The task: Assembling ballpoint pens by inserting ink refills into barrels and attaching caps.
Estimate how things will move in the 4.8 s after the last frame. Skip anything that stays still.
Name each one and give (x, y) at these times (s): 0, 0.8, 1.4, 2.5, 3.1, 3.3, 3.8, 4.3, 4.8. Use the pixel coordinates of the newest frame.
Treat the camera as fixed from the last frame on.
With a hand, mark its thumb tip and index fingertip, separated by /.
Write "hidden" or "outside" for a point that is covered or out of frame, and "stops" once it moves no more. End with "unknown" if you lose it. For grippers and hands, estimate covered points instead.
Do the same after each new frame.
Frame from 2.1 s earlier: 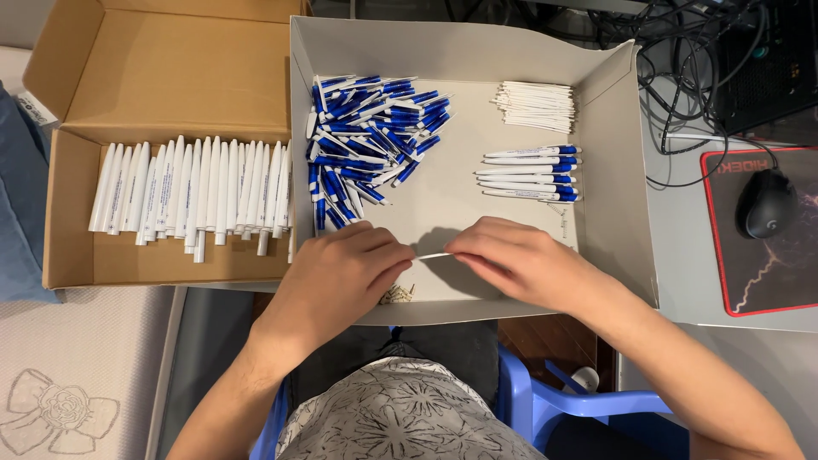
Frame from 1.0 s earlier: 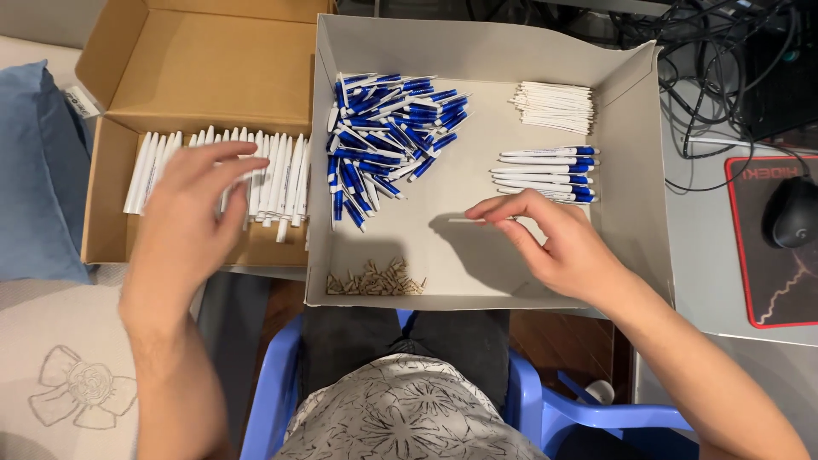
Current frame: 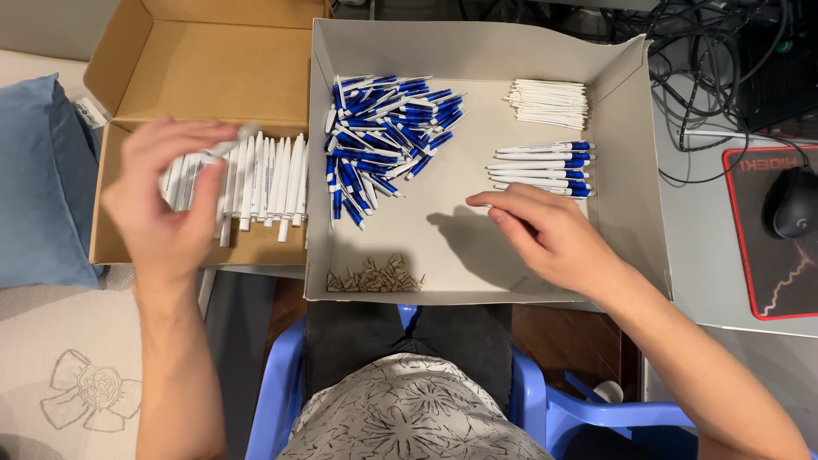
thin white ink refill: (491, 207) (463, 231) hidden hidden hidden hidden hidden hidden hidden
white pen barrel: (220, 148) (416, 232) (401, 239) (364, 191) (375, 195) (376, 198) (366, 198) (356, 198) (346, 198)
blue pen cap with white clip: hidden hidden hidden hidden (419, 154) (421, 157) (434, 232) (441, 248) (417, 193)
left hand: (222, 151)/(216, 144) (429, 236)/(445, 225) (422, 241)/(435, 229) (360, 188)/(383, 162) (373, 194)/(395, 169) (378, 195)/(402, 171) (420, 239)/(421, 220) (425, 245)/(426, 234) (395, 191)/(364, 194)
right hand: (496, 214)/(471, 205) (486, 227)/(473, 229) (463, 238)/(432, 228) (422, 255)/(427, 247) (442, 178)/(426, 170) (446, 184)/(430, 180) (447, 230)/(433, 227) (450, 246)/(437, 247) (484, 169)/(483, 163)

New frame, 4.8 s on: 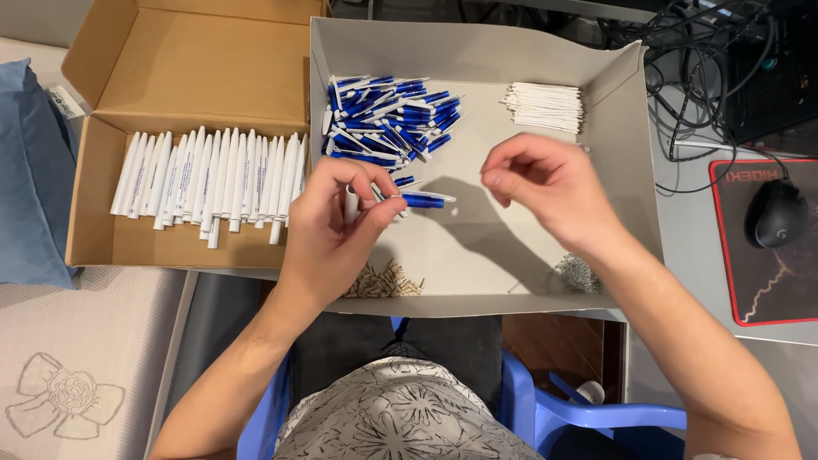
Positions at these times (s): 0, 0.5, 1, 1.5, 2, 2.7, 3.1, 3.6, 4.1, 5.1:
small brass-colored pen part: hidden (471, 183) (445, 200) (448, 202) (445, 214) (434, 219) hidden hidden hidden hidden
left hand: (400, 198)/(369, 200) (387, 193)/(356, 198) (383, 187)/(353, 197) (389, 189)/(357, 195) (380, 185)/(346, 196) (376, 181)/(340, 197) (382, 184)/(347, 201) (419, 220)/(368, 222) (410, 204)/(365, 213) (406, 208)/(365, 219)
right hand: (488, 177)/(487, 171) (474, 192)/(476, 189) (453, 206)/(452, 200) (452, 202)/(452, 206) (450, 213)/(450, 218) (442, 214)/(439, 225) (436, 216)/(433, 224) (453, 196)/(453, 190) (450, 194)/(446, 193) (450, 197)/(442, 201)

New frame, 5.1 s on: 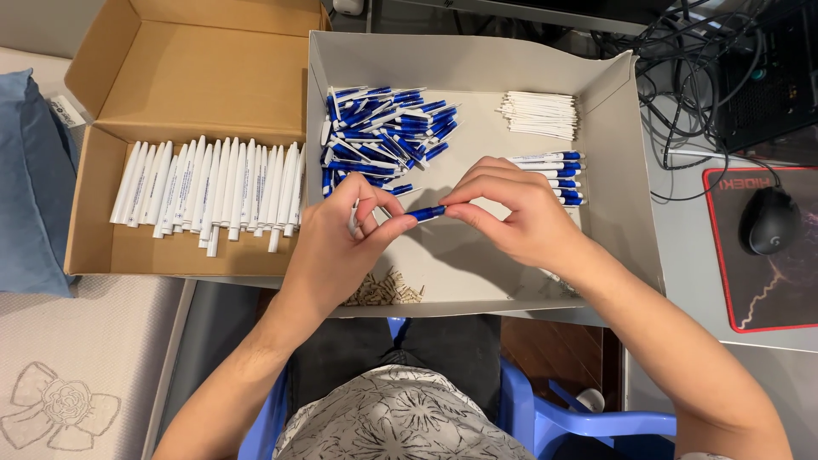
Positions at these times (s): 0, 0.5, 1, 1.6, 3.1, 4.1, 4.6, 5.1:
white pen barrel: (355, 220) (364, 217) (396, 221) (388, 230) (418, 259) (418, 248) (421, 249) (414, 252)
blue pen cap with white clip: (427, 213) (445, 204) (456, 196) (450, 207) (450, 256) (443, 248) (447, 248) (455, 253)
left hand: (404, 216)/(364, 227) (414, 224)/(380, 217) (407, 225)/(418, 170) (409, 223)/(421, 212) (430, 265)/(443, 251) (418, 255)/(433, 244) stops
right hand: (448, 205)/(440, 208) (456, 200)/(446, 189) (456, 208)/(435, 169) (444, 212)/(436, 206) (452, 250)/(454, 254) (453, 250)/(444, 241) (455, 249)/(440, 239) (452, 261)/(439, 245)

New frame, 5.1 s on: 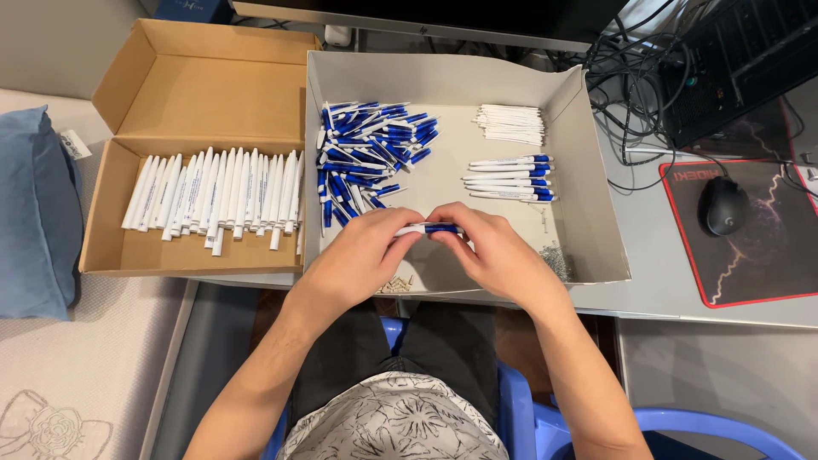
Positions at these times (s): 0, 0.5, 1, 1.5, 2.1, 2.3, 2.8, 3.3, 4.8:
right hand: (439, 236)/(427, 222) (436, 225)/(427, 233) (439, 228)/(425, 220) (442, 218)/(442, 240) (440, 220)/(447, 248) (429, 234)/(426, 206) (437, 224)/(436, 228) (442, 223)/(449, 246) (443, 225)/(451, 244)

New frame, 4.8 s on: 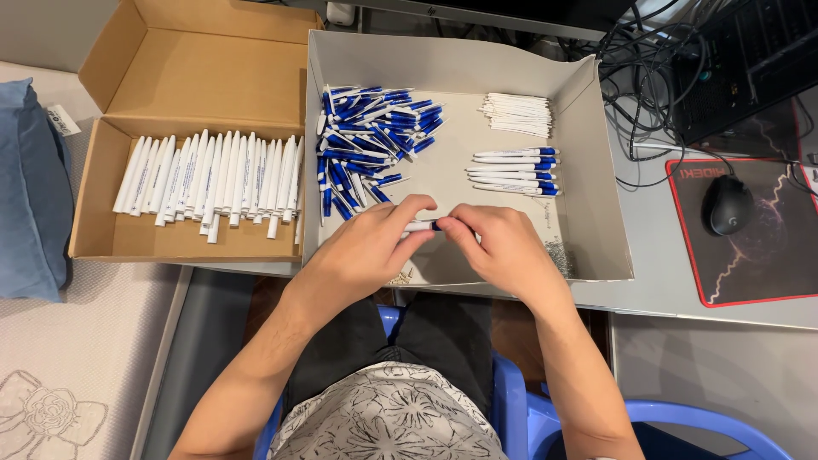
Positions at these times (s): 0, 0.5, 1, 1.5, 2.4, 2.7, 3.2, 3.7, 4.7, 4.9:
white pen barrel: (412, 227) (412, 227) (409, 226) (411, 225) (511, 140) (506, 124) (542, 122) (524, 154) (542, 158) (540, 156)
blue pen cap with white clip: (437, 226) (442, 226) (445, 222) (444, 217) (556, 137) (538, 127) (581, 75) (549, 101) (562, 99) (570, 95)
left hand: (420, 236)/(433, 210) (425, 231)/(432, 223) (417, 234)/(427, 210) (406, 230)/(435, 202) (387, 241)/(389, 224) (382, 240)/(383, 233) (383, 236)/(377, 239) stops
right hand: (445, 218)/(453, 238) (441, 231)/(446, 241) (444, 223)/(439, 225) (444, 224)/(435, 213) (545, 135)/(539, 139) (540, 120)/(532, 130) (582, 72)/(582, 52) (548, 101)/(541, 87) (561, 78)/(525, 68) (573, 69)/(530, 71)

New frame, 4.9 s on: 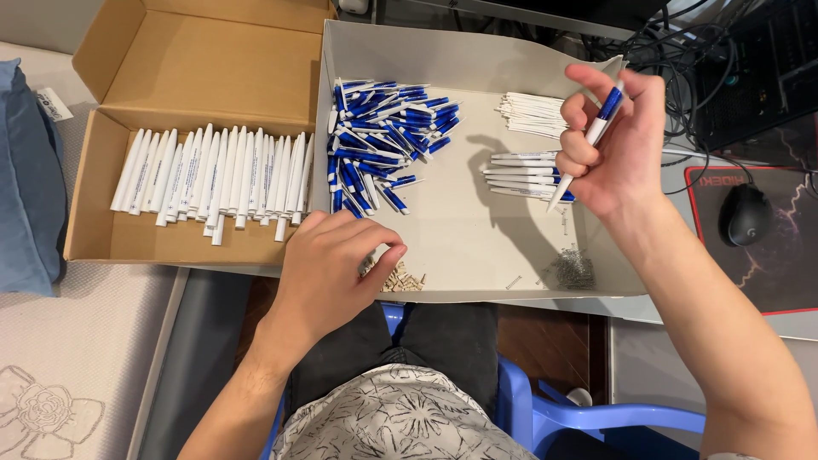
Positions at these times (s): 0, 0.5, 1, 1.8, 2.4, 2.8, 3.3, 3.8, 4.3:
white pen barrel: (574, 167) (544, 142) (522, 160) stops
blue pen cap with white clip: (611, 103) (601, 85) (573, 156) (566, 157) stops
left hand: (400, 244)/(392, 255) (401, 245)/(392, 254) (399, 247)/(400, 250) (398, 248)/(399, 251) (397, 249)/(398, 250) (274, 189)/(270, 177) (295, 214)/(289, 192) (286, 210)/(286, 191) (216, 117)/(209, 91)
right hand: (618, 75)/(570, 75) (579, 91)/(568, 103) (550, 164)/(547, 153) (570, 192)/(573, 193) (557, 212)/(562, 213) (546, 231)/(545, 227) (548, 232)/(546, 229) (577, 196)/(567, 205) (555, 134)/(557, 144)

